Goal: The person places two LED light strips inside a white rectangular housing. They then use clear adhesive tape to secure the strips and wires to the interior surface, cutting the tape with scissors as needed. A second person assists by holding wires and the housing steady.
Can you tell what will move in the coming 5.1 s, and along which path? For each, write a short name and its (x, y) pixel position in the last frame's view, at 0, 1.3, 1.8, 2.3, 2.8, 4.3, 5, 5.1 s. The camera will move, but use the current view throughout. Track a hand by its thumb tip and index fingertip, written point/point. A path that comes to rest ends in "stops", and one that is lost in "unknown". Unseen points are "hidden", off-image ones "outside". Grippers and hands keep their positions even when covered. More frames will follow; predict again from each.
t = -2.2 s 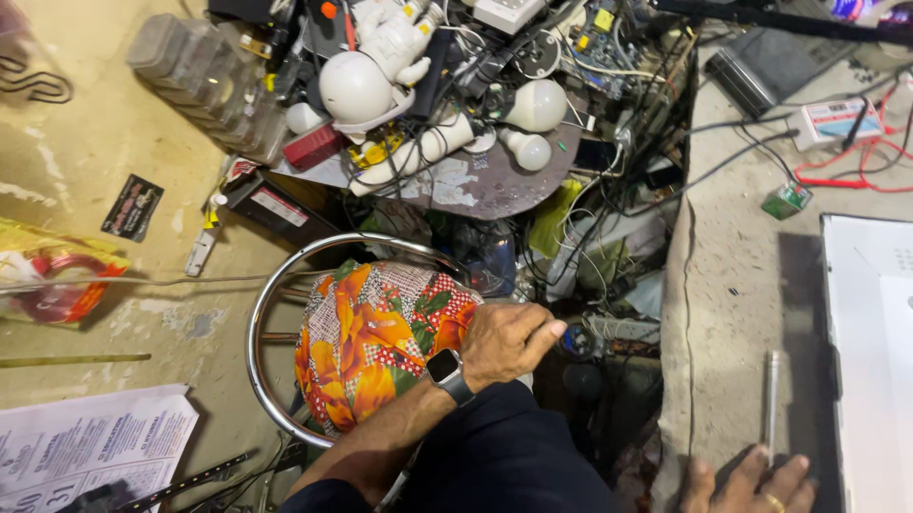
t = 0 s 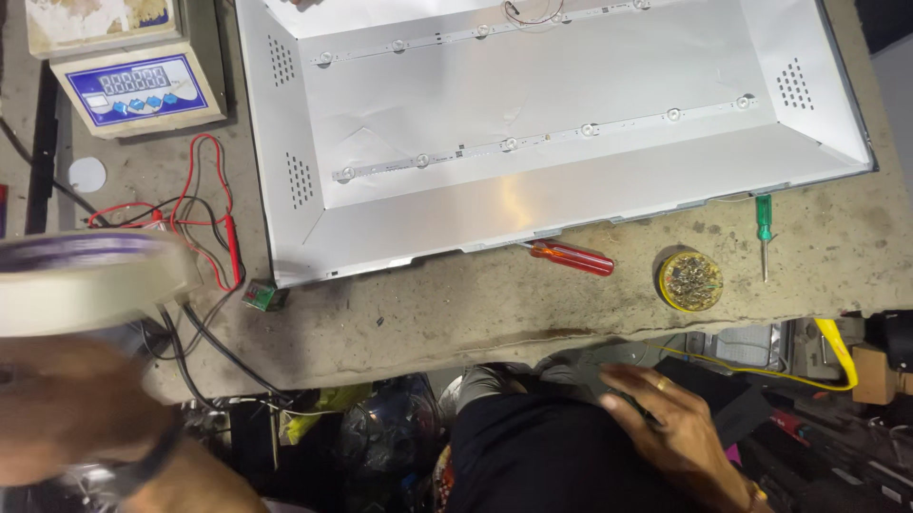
roll of clear adhesive tape: (88, 282) (651, 254) (632, 249) (685, 232) (676, 235) (644, 256) stops
left hand: (107, 304)/(73, 290) (698, 309)/(635, 212) (691, 295)/(585, 206) (648, 250)/(623, 216) (664, 237)/(646, 211) (602, 235)/(593, 208) (596, 234)/(586, 203) (618, 246)/(614, 215)
right hand: (608, 404)/(606, 375) (692, 302)/(643, 280) (672, 297)/(634, 252) (780, 235)/(715, 265) (723, 257)/(681, 252) (708, 294)/(657, 285) (725, 285)/(672, 273) (693, 276)/(646, 276)

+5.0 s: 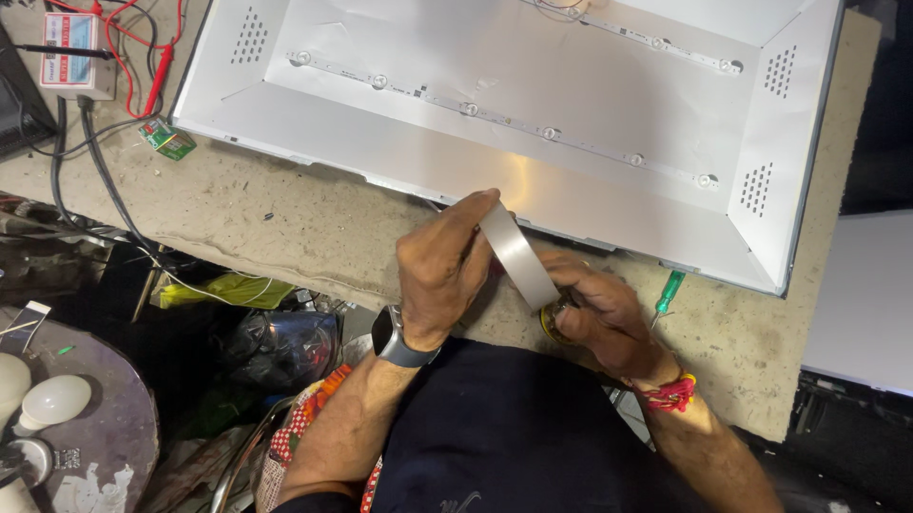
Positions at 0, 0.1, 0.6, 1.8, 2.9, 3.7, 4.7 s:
roll of clear adhesive tape: (518, 258) (523, 263) (511, 263) (503, 247) (524, 231) (533, 228) (546, 236)
left hand: (491, 221)/(490, 185) (500, 240)/(500, 203) (499, 229)/(501, 203) (479, 263)/(482, 228) (515, 289)/(533, 265) (519, 286)/(533, 266) (529, 286)/(534, 270)
right hand: (568, 316)/(536, 288) (552, 300)/(521, 285) (557, 296)/(525, 288) (518, 299)/(500, 260) (518, 303)/(524, 252) (519, 305)/(530, 254) (525, 298)/(538, 259)

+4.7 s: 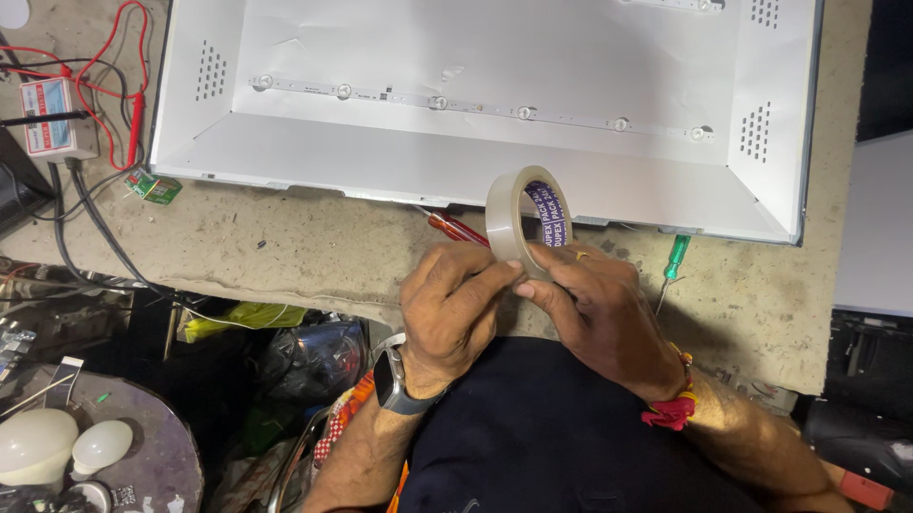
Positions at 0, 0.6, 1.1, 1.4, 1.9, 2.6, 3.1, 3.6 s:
roll of clear adhesive tape: (528, 221) (542, 219) (562, 273) (561, 277) (547, 275) (602, 374) (734, 305) (708, 256)
left hand: (518, 275)/(516, 259) (504, 276)/(505, 253) (504, 268)/(499, 264) (497, 251)/(497, 242) (499, 267)/(491, 220) (557, 158)/(603, 154) (685, 36)/(692, 22) outside
right hand: (518, 287)/(525, 245) (519, 293)/(532, 246) (545, 298)/(552, 221) (552, 314)/(551, 239) (525, 324)/(541, 254) (605, 412)/(647, 381) (753, 339)/(768, 312) (698, 296)/(721, 261)

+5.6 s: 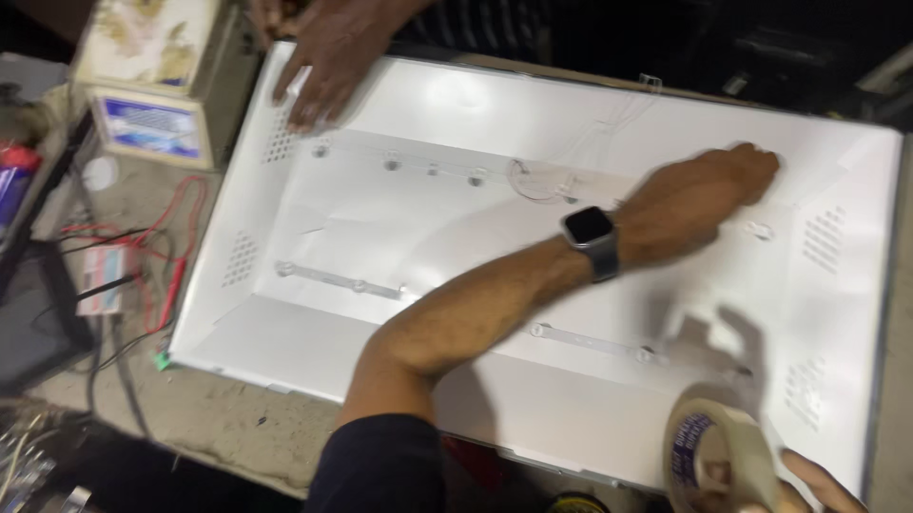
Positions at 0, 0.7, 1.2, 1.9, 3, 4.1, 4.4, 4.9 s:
roll of clear adhesive tape: (720, 459) (700, 469) (709, 436) (702, 432) (719, 413) (709, 425) stops
left hand: (710, 180)/(763, 171) (721, 204)/(726, 188) (700, 210)/(749, 180) (726, 196)/(724, 171) (378, 158)/(389, 145) (361, 167)/(376, 157) (368, 161)/(384, 157) (376, 159)/(391, 156)
right hand: (732, 490)/(758, 448) (722, 507)/(724, 464) (733, 463)/(734, 412) (721, 453)/(723, 405) (764, 427)/(768, 394) (730, 447)/(733, 400) stops

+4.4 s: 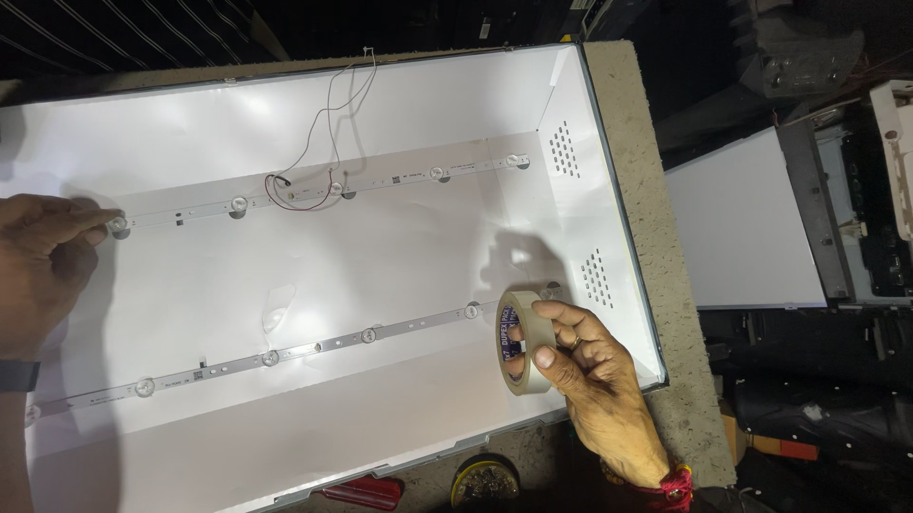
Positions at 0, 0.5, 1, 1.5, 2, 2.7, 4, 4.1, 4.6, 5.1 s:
roll of clear adhesive tape: (525, 342) (525, 342) (525, 343) (524, 341) (525, 339) (526, 331) (527, 318) (526, 322) (523, 334) (522, 336)
LED light strip with attached wires: (288, 195) (288, 195) (289, 193) (290, 190) (294, 188) (308, 182) (294, 193) stops
left hand: (87, 230)/(108, 219) (96, 225)/(115, 214) (92, 229)/(110, 214) (94, 222)/(114, 213) (83, 231)/(108, 216) (130, 220)/(129, 201) (265, 259)/(269, 233) (344, 284)/(358, 256) (451, 200)/(489, 150) (501, 230)/(480, 168)
right hand: (541, 355)/(536, 313) (540, 352)/(533, 310) (540, 353)/(534, 312) (542, 352)/(537, 313) (541, 348)/(535, 307) (546, 333)/(541, 293) (546, 312)/(542, 283) (552, 323)/(549, 289) (535, 338)/(530, 298) (534, 344)/(529, 304)

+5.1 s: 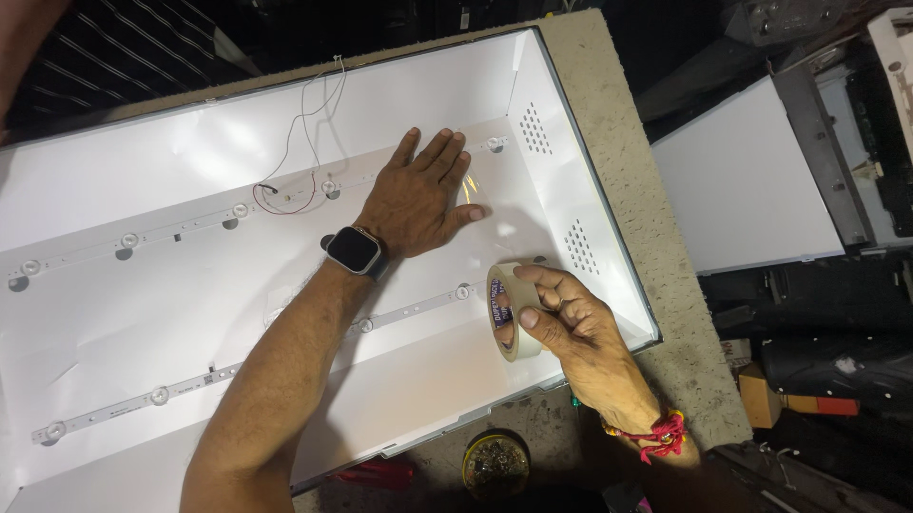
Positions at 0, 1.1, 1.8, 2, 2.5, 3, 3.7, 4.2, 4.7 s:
roll of clear adhesive tape: (514, 311) (538, 322) (536, 338) (533, 342) (534, 344) (551, 318) (541, 321) (544, 326) (545, 331)
left hand: (485, 211)/(461, 154) (488, 185)/(462, 147) (452, 247)/(452, 207) (466, 322)/(459, 296) (468, 311)/(461, 296) (466, 307)/(461, 291) (469, 317)/(463, 322) (479, 299)/(474, 307) (453, 294)/(480, 256)
right hand: (524, 317)/(517, 279) (560, 307)/(552, 271) (538, 385)/(551, 325) (531, 400)/(551, 334) (535, 406)/(546, 349) (565, 359)/(562, 305) (555, 364)/(572, 303) (553, 367)/(564, 303) (547, 342)/(551, 290)

